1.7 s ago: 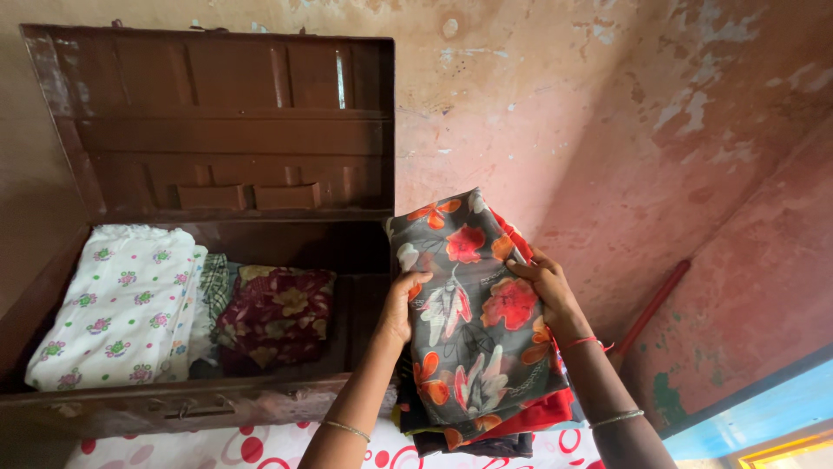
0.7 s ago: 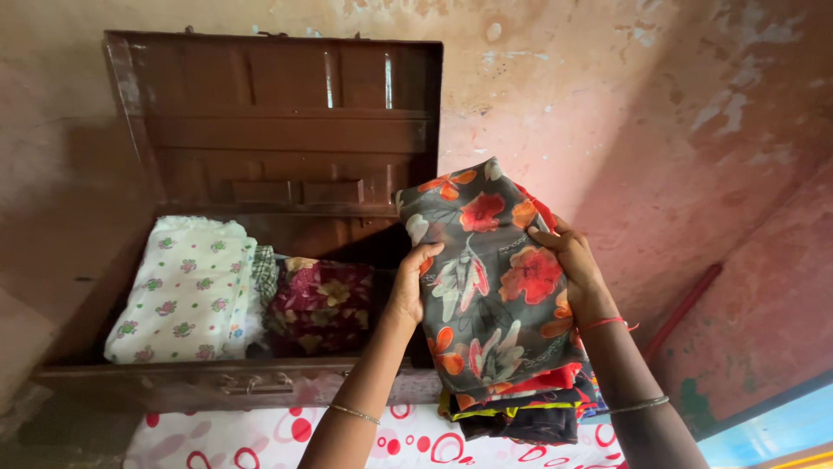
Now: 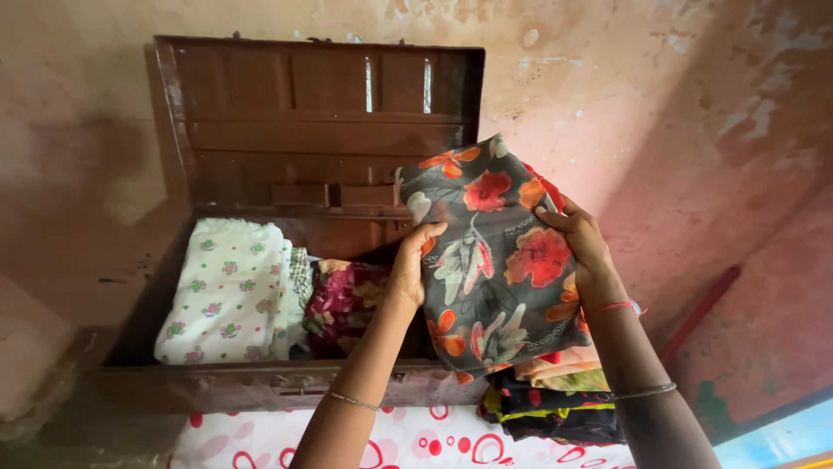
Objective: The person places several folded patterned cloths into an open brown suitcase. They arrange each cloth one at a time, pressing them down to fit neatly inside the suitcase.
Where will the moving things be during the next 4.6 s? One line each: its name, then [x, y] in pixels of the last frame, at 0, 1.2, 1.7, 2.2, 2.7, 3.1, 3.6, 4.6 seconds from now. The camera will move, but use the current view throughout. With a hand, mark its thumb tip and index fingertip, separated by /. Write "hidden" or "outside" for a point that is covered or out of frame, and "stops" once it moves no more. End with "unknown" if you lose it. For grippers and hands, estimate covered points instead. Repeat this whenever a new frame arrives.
grey cloth with red and orange flowers: [492, 258] [378, 243] [366, 241] [357, 245] [338, 274] [342, 288] [356, 299] [361, 318]
left hand: [438, 226]/[446, 221] [325, 219]/[330, 209] [314, 221]/[320, 214] [310, 234]/[313, 222] [296, 257]/[304, 252] [304, 272]/[312, 268] [324, 282]/[331, 275] [336, 302]/[340, 288]
right hand: [539, 208]/[532, 190] [418, 197]/[413, 181] [399, 196]/[391, 180] [393, 211]/[387, 195] [375, 246]/[371, 232] [380, 263]/[376, 251] [392, 279]/[389, 265] [394, 295]/[388, 286]

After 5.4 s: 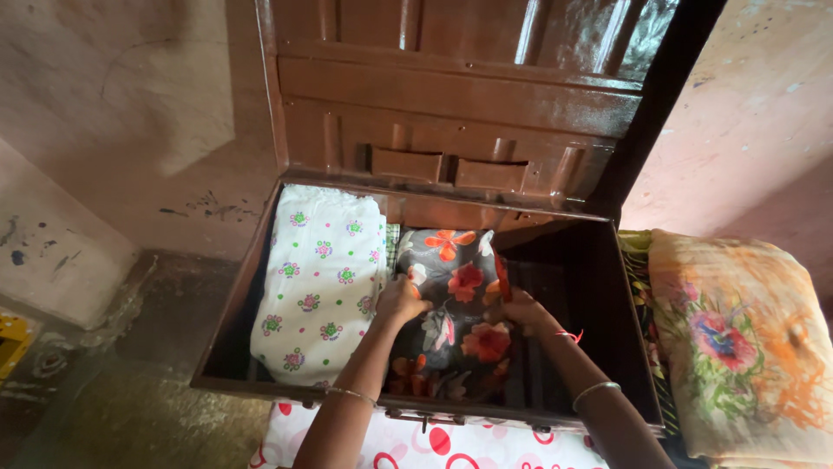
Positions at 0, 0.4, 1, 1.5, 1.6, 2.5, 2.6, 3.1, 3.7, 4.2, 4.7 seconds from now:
left hand: [431, 307]/[406, 281] [417, 312]/[398, 270] [433, 298]/[408, 255] [428, 324]/[436, 268] [425, 334]/[434, 272] [421, 334]/[432, 278] [423, 344]/[434, 274] [437, 293]/[427, 272] [451, 253]/[437, 227] [461, 258]/[446, 229] [485, 266]/[472, 234]
right hand: [490, 317]/[487, 302] [499, 324]/[494, 301] [486, 313]/[510, 282] [483, 313]/[480, 275] [487, 312]/[480, 273] [480, 336]/[482, 274] [482, 337]/[484, 275] [489, 303]/[491, 258] [497, 263]/[506, 239] [517, 264]/[531, 239] [554, 268]/[570, 243]

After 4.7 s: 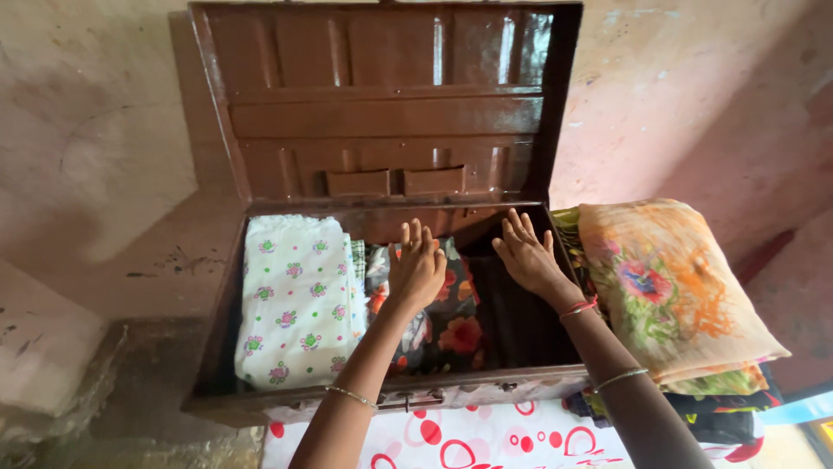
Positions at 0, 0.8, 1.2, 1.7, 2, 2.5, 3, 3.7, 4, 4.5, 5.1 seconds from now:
peach and orange floral cloth: [666, 289] [666, 289] [666, 289] [666, 289] [666, 289] [660, 291] [666, 290] [673, 290] [671, 292] [683, 289] [706, 276]
left hand: [439, 251]/[423, 227] [534, 249]/[513, 224] [579, 254]/[556, 227] [610, 251]/[588, 232] [612, 251]/[599, 245] [613, 253]/[608, 267] [624, 263]/[623, 262] [639, 254]/[637, 253] [636, 259]/[629, 255] [655, 253]/[646, 237] [672, 243]/[666, 227]
right hand: [496, 242]/[506, 221] [595, 239]/[597, 213] [652, 240]/[650, 216] [708, 241]/[709, 219] [731, 247]/[731, 233] [728, 264]/[714, 273] [726, 263]/[713, 275] [725, 249]/[714, 254] [719, 253]/[706, 245] [734, 246]/[719, 227] [777, 236]/[757, 204]

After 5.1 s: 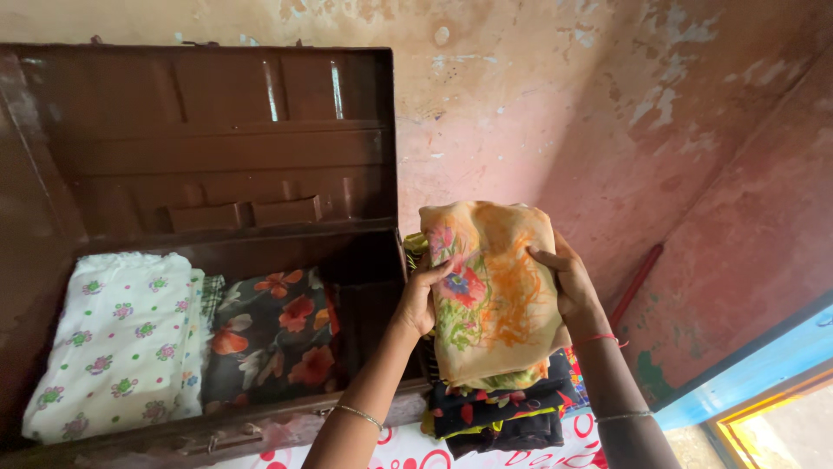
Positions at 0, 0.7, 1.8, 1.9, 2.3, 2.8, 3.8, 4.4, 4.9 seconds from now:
peach and orange floral cloth: [493, 290] [432, 277] [302, 287] [291, 289] [250, 307] [237, 315] [258, 329] [277, 338] [284, 345]
left hand: [452, 261]/[459, 247] [385, 251]/[392, 226] [252, 262]/[273, 250] [240, 266]/[263, 252] [200, 283]/[221, 266] [189, 292]/[207, 277] [227, 316]/[235, 296] [249, 331]/[256, 315] [260, 307]/[257, 306]
right hand: [532, 250]/[526, 223] [473, 231]/[469, 204] [342, 234]/[343, 212] [330, 237]/[330, 214] [290, 255]/[293, 231] [276, 268]/[279, 246] [278, 295]/[283, 278] [298, 312]/[295, 293] [296, 303]/[299, 290]

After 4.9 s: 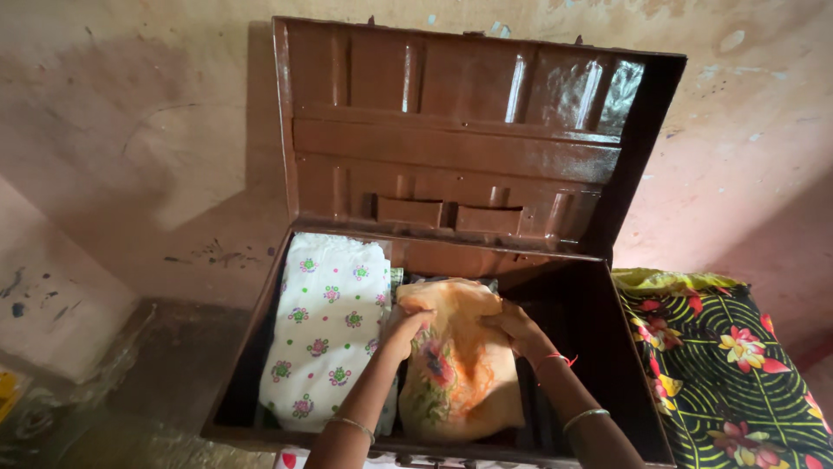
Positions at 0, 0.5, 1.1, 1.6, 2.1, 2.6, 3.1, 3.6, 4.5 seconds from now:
peach and orange floral cloth: [458, 360] [458, 342] [460, 347] [458, 346] [458, 348] stops
left hand: [435, 312]/[429, 308] [425, 298]/[416, 286] [427, 305]/[397, 279] [440, 342]/[421, 285] [434, 339]/[430, 293] [432, 332]/[429, 299] [434, 334]/[429, 300] [436, 343]/[429, 299] [454, 307]/[438, 278]
right hand: [478, 319]/[476, 303] [481, 303]/[482, 282] [478, 313]/[488, 291] [481, 342]/[487, 287] [478, 375]/[478, 296] [478, 379]/[478, 300] [476, 377]/[477, 297] [470, 345]/[488, 291] [503, 312]/[515, 289]

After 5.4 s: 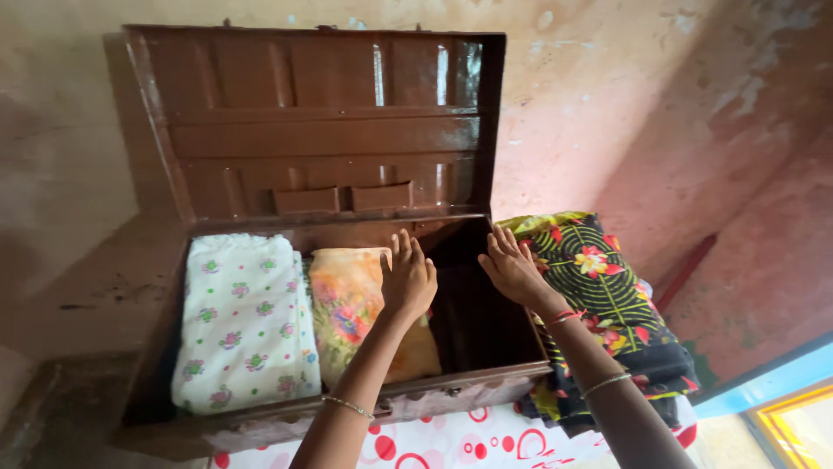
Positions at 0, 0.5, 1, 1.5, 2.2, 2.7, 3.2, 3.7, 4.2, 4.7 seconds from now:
black cloth with yellow lines and flowers: [601, 310] [601, 310] [601, 310] [601, 310] [580, 314] [580, 313] [583, 312] [584, 309] [599, 299] [607, 292]
left hand: [429, 261]/[411, 238] [482, 260]/[465, 236] [524, 263]/[506, 240] [539, 276]/[521, 253] [534, 263]/[529, 259] [527, 262]/[529, 267] [528, 264]/[529, 267] [529, 262]/[536, 262] [529, 249]/[540, 258] [532, 252]/[549, 267]
right hand: [481, 259]/[491, 236] [541, 258]/[549, 233] [587, 258]/[592, 238] [618, 260]/[625, 244] [625, 265]/[619, 276] [610, 262]/[605, 271] [605, 263]/[601, 257] [614, 260]/[603, 242] [638, 244]/[620, 219] [662, 234]/[646, 209]

